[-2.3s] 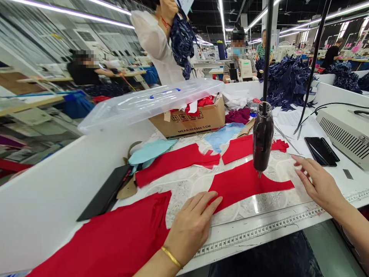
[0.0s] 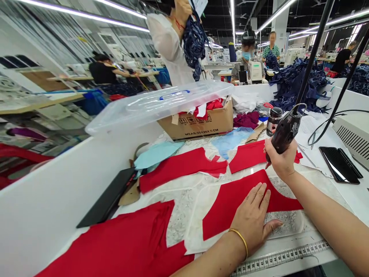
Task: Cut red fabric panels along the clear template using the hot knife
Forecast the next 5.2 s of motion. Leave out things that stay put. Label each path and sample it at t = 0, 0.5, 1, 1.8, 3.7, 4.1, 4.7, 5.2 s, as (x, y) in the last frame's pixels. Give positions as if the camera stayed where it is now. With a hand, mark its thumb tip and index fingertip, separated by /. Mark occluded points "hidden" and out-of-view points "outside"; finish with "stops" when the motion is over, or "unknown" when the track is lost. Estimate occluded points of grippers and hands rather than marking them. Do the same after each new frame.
black hot knife: (285, 132) (288, 135) (291, 138) (231, 174) hidden (245, 147) (239, 162) (242, 161)
left hand: (280, 222)/(271, 192) (281, 224)/(271, 192) (291, 254)/(274, 207) (269, 254)/(254, 212) (262, 249)/(245, 211) stops

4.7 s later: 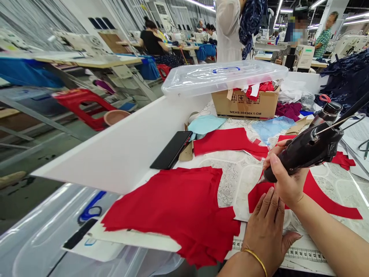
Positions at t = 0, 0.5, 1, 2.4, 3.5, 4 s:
black hot knife: (306, 150) (309, 149) hidden (343, 136) (364, 142) (341, 185)
left hand: (301, 237)/(284, 199) (301, 235)/(284, 196) (298, 232)/(281, 195) (298, 230)/(282, 196) (284, 231)/(276, 196) (266, 228)/(262, 201)

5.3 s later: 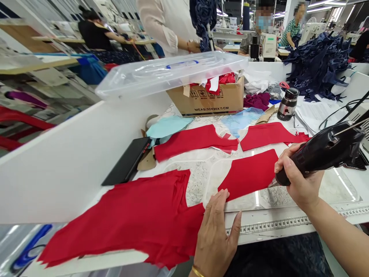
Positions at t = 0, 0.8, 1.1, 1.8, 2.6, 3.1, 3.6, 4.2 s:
black hot knife: (320, 152) (336, 152) (349, 151) (367, 152) (318, 131) stops
red fabric panel: (254, 173) (254, 173) (254, 173) (254, 173) (262, 174) (233, 175) (159, 212) (158, 208)
left hand: (237, 213)/(228, 190) (287, 207)/(282, 180) (287, 202)/(282, 176) (249, 190)/(252, 170) (227, 180)/(219, 186) (186, 161)/(179, 165) (58, 218)/(65, 219) (95, 207)/(112, 199)
right hand: (280, 157)/(289, 154) (302, 153)/(309, 153) (316, 153)/(322, 154) (337, 151)/(345, 152) (313, 171)/(318, 161) unknown

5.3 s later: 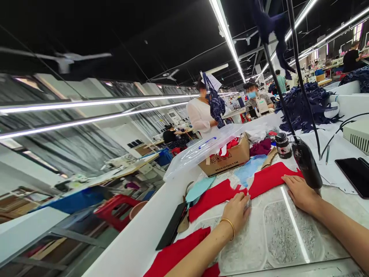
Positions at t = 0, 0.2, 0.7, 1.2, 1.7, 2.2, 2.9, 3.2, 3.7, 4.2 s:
red fabric panel: (268, 178) (268, 178) (268, 178) (268, 178) (268, 178) (271, 182) (275, 243) (272, 238) (266, 238) (257, 238)
left hand: (246, 207)/(251, 199) (248, 205)/(251, 198) (246, 199)/(249, 203) (245, 195)/(248, 199) (245, 197)/(247, 199) (250, 209)/(254, 214) (232, 224)/(226, 234) (241, 234)/(242, 226) (237, 246)/(242, 240) (230, 249)/(235, 235)

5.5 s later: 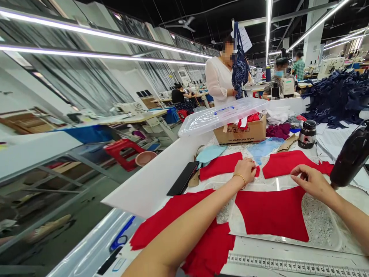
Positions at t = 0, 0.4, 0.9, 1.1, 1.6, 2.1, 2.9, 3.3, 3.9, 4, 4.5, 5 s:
black hot knife: (351, 158) (351, 158) (351, 158) (351, 158) (351, 158) (351, 158) (329, 161) (347, 145) (347, 147) (348, 147) (346, 148) (356, 166)
sheer red fabric panel: (222, 165) (222, 165) (219, 166) (237, 168) (265, 256) (272, 216) (273, 204) stops
left hand: (258, 169)/(256, 163) (254, 169)/(253, 163) (245, 170)/(244, 168) (225, 172)/(229, 175) (243, 217)/(240, 224) (250, 195)/(244, 200) (308, 230)/(302, 197) (324, 218)/(310, 190) (324, 220)/(314, 192) (325, 220)/(314, 192) (325, 220)/(315, 191) (298, 218)/(306, 204)
right hand: (291, 175)/(291, 176) (263, 170)/(255, 165) (258, 164)/(258, 169) (276, 181)/(276, 188) (343, 215)/(342, 218) (315, 186)/(316, 191) (309, 169)/(318, 152) (326, 153)/(336, 147) (322, 151)/(336, 150) (322, 151)/(335, 150) (321, 152)/(335, 153) (323, 170)/(336, 167)

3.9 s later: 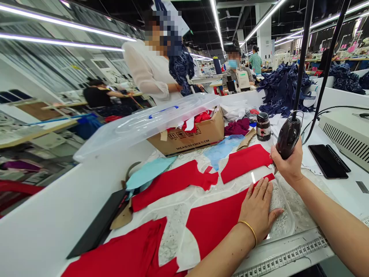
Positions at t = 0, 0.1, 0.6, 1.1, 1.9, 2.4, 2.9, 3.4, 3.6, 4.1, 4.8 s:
black hot knife: (288, 138) (289, 137) (288, 138) (294, 155) (301, 192) (301, 199) (287, 203) (210, 230) (197, 235) (203, 235) (225, 226)
left hand: (283, 209)/(274, 183) (284, 209)/(274, 183) (284, 209)/(275, 183) (259, 218)/(266, 200) (266, 260)/(262, 228) (266, 258)/(262, 228) (199, 270)/(215, 239) (192, 276)/(198, 241) outside/(195, 242) outside/(190, 244) (189, 275)/(192, 242)
right hand: (270, 145)/(282, 142) (270, 146)/(281, 141) (270, 146)/(282, 145) (269, 167)/(281, 160) (258, 212)/(269, 186) (257, 213)/(271, 202) (254, 213)/(262, 197) (164, 256)/(176, 239) (153, 259)/(168, 244) (166, 254)/(178, 232) (195, 239)/(199, 224)

